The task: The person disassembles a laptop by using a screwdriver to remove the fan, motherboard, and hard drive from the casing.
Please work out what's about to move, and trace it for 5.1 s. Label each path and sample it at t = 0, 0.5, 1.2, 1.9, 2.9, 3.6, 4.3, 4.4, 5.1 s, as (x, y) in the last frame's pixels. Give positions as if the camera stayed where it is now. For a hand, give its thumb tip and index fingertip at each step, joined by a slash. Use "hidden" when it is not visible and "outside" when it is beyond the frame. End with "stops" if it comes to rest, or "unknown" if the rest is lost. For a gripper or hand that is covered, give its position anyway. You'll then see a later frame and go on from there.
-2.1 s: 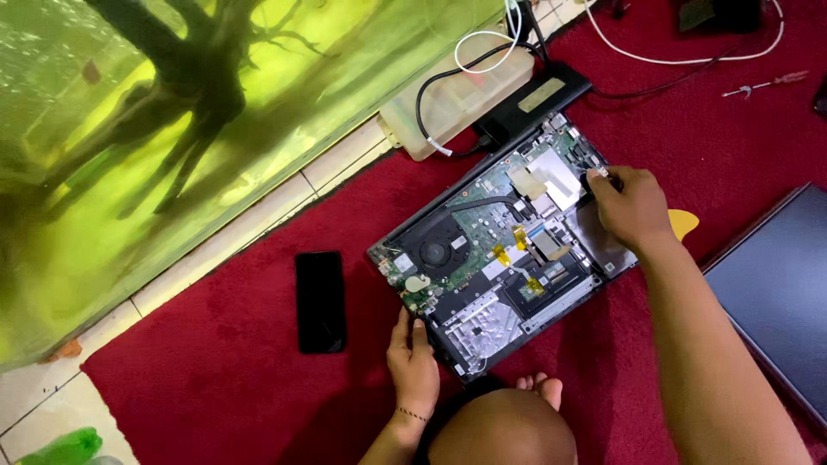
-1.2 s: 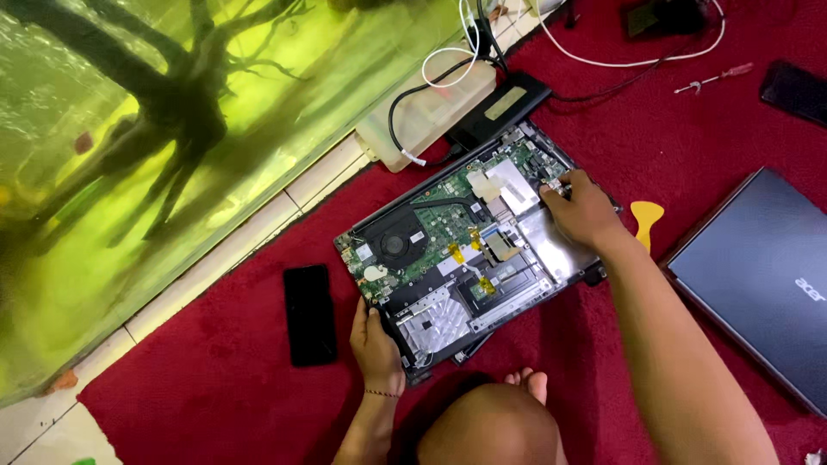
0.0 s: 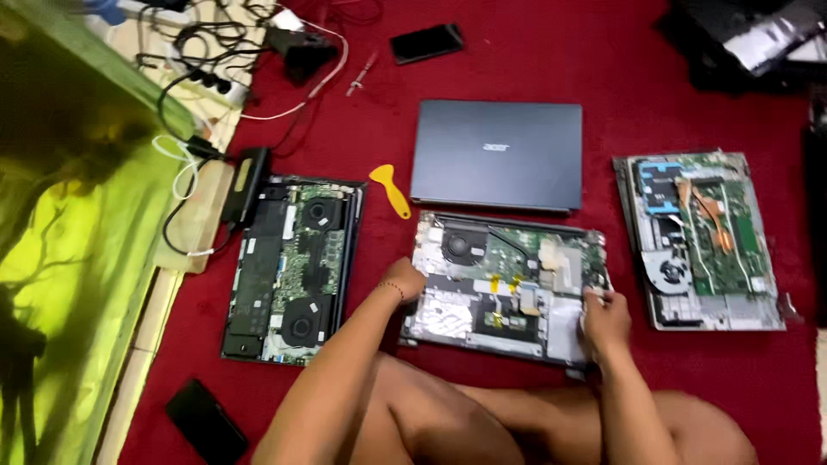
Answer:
open laptop with single fan and yellow tape: (507, 287) (511, 284) (517, 297) (519, 316) (503, 295) (496, 286) (502, 287) (502, 287) (494, 264)
laptop bottom cover with battery: hidden hidden hidden (473, 194) (498, 153) (506, 148) stops
black-handled screwdriver with white tape: (611, 265) (611, 265) (611, 265) (611, 265) (611, 265) (611, 265) (611, 265) (611, 265) (595, 245)
left hand: (418, 278)/(414, 274) (416, 266)/(408, 268) (419, 244)/(418, 249) (392, 168)/(385, 187) (417, 121)/(416, 141) (423, 260)/(400, 246) (442, 324)/(437, 300) (441, 341)/(437, 312) (430, 270)/(418, 247)
right hand: (588, 292)/(604, 295) (586, 281)/(596, 284) (633, 290)/(624, 286) (639, 296)/(630, 291) (592, 285)/(583, 304) (586, 288)/(585, 285) (509, 446)/(549, 438) (505, 449)/(539, 437) (596, 272)/(598, 251)

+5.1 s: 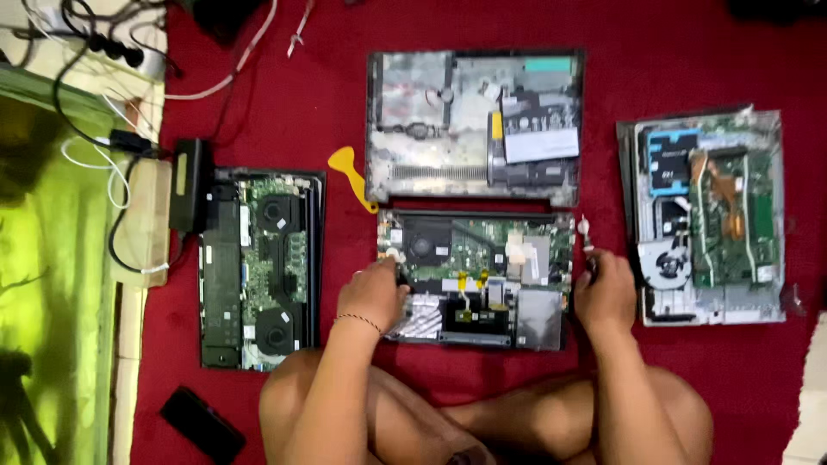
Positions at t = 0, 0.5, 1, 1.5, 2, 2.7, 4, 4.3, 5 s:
open laptop with single fan and yellow tape: (476, 279) (487, 296) (487, 301) (485, 304) stops
black-handled screwdriver with white tape: (588, 248) (613, 274) (610, 271) (609, 273) (601, 265) (600, 267) (541, 274) (552, 274) (544, 279)
left hand: (404, 296)/(392, 267) (392, 299)/(388, 285) (395, 310)/(389, 299) (388, 272)/(388, 261) (400, 258)/(402, 256) (393, 252)/(392, 244) (424, 258)/(417, 254) (466, 288)/(467, 265) (401, 258)/(408, 252)
right hand: (588, 279)/(591, 257) (590, 276)/(599, 288) (578, 293)/(593, 293) (584, 287)/(597, 298) (585, 278)/(599, 301) (582, 279)/(595, 293) (531, 286)/(542, 288) (534, 274)/(553, 278) (527, 294)/(546, 294)

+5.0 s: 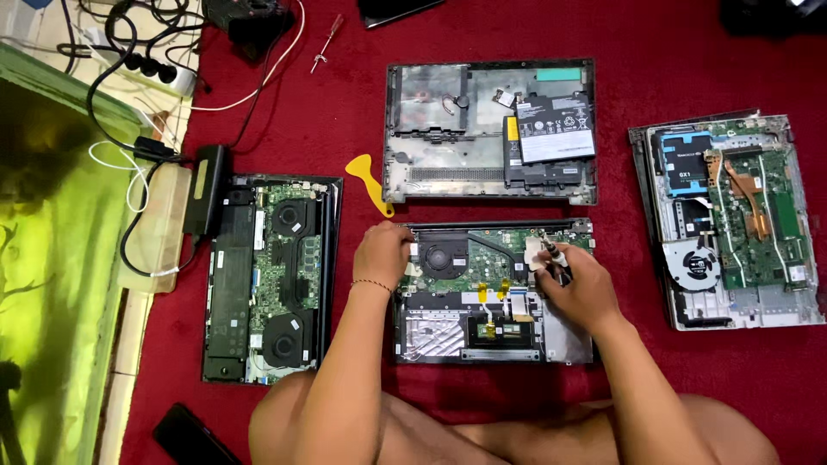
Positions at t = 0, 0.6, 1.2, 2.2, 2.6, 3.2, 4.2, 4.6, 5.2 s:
black-handled screwdriver with white tape: (554, 257) (553, 259) (556, 257) (559, 253) (559, 250) (563, 247) (475, 230) (518, 275) (574, 299)
left hand: (404, 246)/(412, 241) (416, 248)/(413, 245) (401, 239)/(395, 241) (412, 244)/(410, 236) (461, 254)/(463, 245) (463, 191)/(466, 178) (406, 260)/(403, 241) (413, 240)/(421, 235) (408, 235)/(418, 232)
right hand: (537, 274)/(558, 273) (539, 272)/(555, 274) (539, 271)/(558, 273) (538, 270)/(558, 272) (538, 268)/(559, 269) (554, 266)/(572, 272) (471, 235)/(481, 224) (519, 273)/(532, 268) (591, 297)/(602, 298)

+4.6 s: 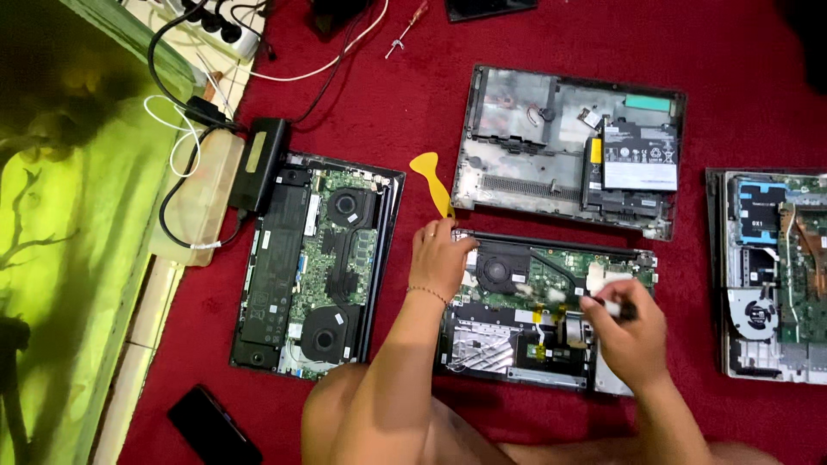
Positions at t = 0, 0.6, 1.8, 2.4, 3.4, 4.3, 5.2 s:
black-handled screwdriver with white tape: (581, 302) (632, 333) (617, 325) (618, 324) (577, 325) (648, 330) (701, 317)
left hand: (466, 248)/(474, 245) (456, 241)/(465, 239) (458, 243)/(460, 239) (459, 220)/(462, 223) (445, 285)/(438, 261) (464, 289)/(458, 281) (517, 318)/(519, 318)
right hand: (583, 300)/(598, 298) (651, 334)/(662, 337) (631, 328)/(641, 330) (632, 328)/(641, 332) (587, 325)/(605, 319) (661, 324)/(676, 328) (699, 309)/(727, 318)

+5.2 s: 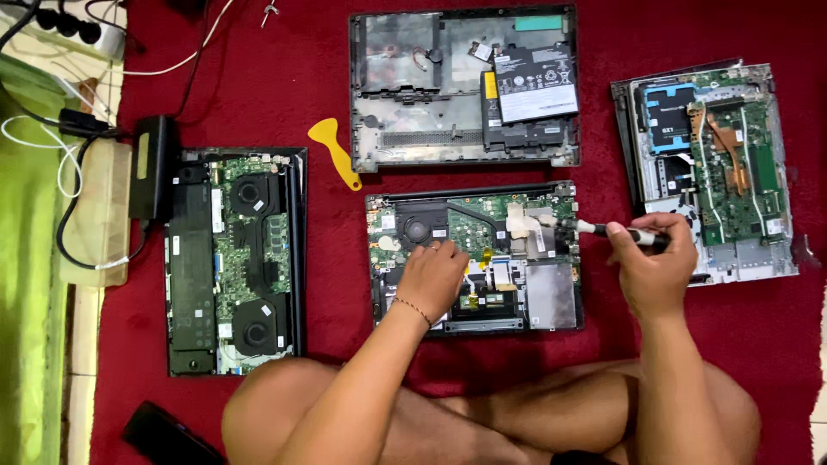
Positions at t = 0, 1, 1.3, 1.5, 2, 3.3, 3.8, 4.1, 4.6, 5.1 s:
black-handled screwdriver with white tape: (616, 232) (628, 246) (631, 245) (633, 255) (634, 255) (584, 271) (578, 263) (594, 271) (599, 334) (599, 335)
left hand: (454, 271)/(456, 270) (467, 283)/(460, 270) (492, 294)/(487, 278) (530, 313)/(532, 280) (533, 333)/(557, 279) (527, 325)/(520, 293) (540, 332)/(529, 272) (540, 334)/(521, 270) stops
right hand: (614, 225)/(640, 228) (638, 240)/(664, 244) (656, 235)/(678, 238) (652, 244)/(669, 248) (655, 247)/(674, 249) (576, 289)/(569, 268) (563, 282)/(574, 267) (580, 277)/(586, 271) (598, 335)/(607, 329) (596, 337)/(610, 337)

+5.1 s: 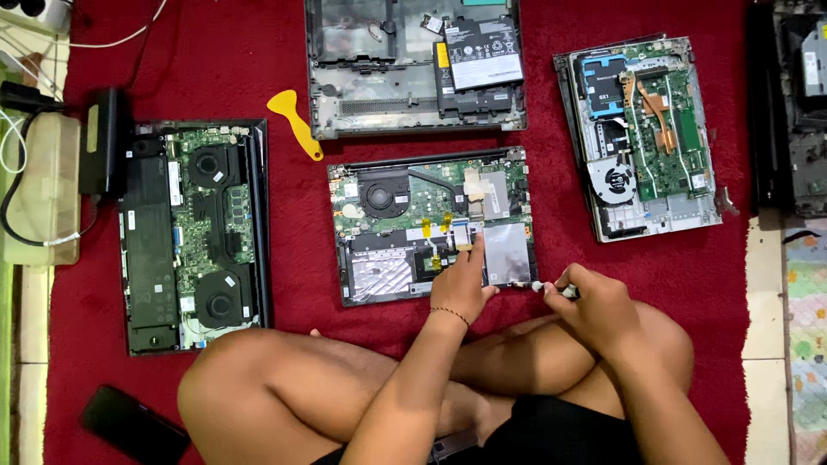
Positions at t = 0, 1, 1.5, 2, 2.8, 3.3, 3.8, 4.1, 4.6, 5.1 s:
black-handled screwdriver with white tape: (553, 288) (516, 281) (513, 284) (516, 283) (531, 285) (551, 288) (591, 223) (537, 258) (523, 224) (519, 224)
left hand: (499, 290)/(478, 235) (499, 286)/(495, 244) (498, 276)/(495, 243) (499, 276)/(496, 241) (497, 282)/(500, 257) (505, 292)/(505, 278) (433, 169)/(430, 204) (378, 115)/(375, 122) (473, 223)/(471, 218) (491, 252)/(483, 232)
right hand: (551, 291)/(562, 289) (526, 297)/(526, 295) (538, 298)/(525, 288) (535, 295)/(526, 284) (551, 309)/(538, 281) (554, 302)/(562, 283) (603, 252)/(612, 249) (528, 277)/(530, 276) (528, 245)/(525, 222) (521, 251)/(524, 230)

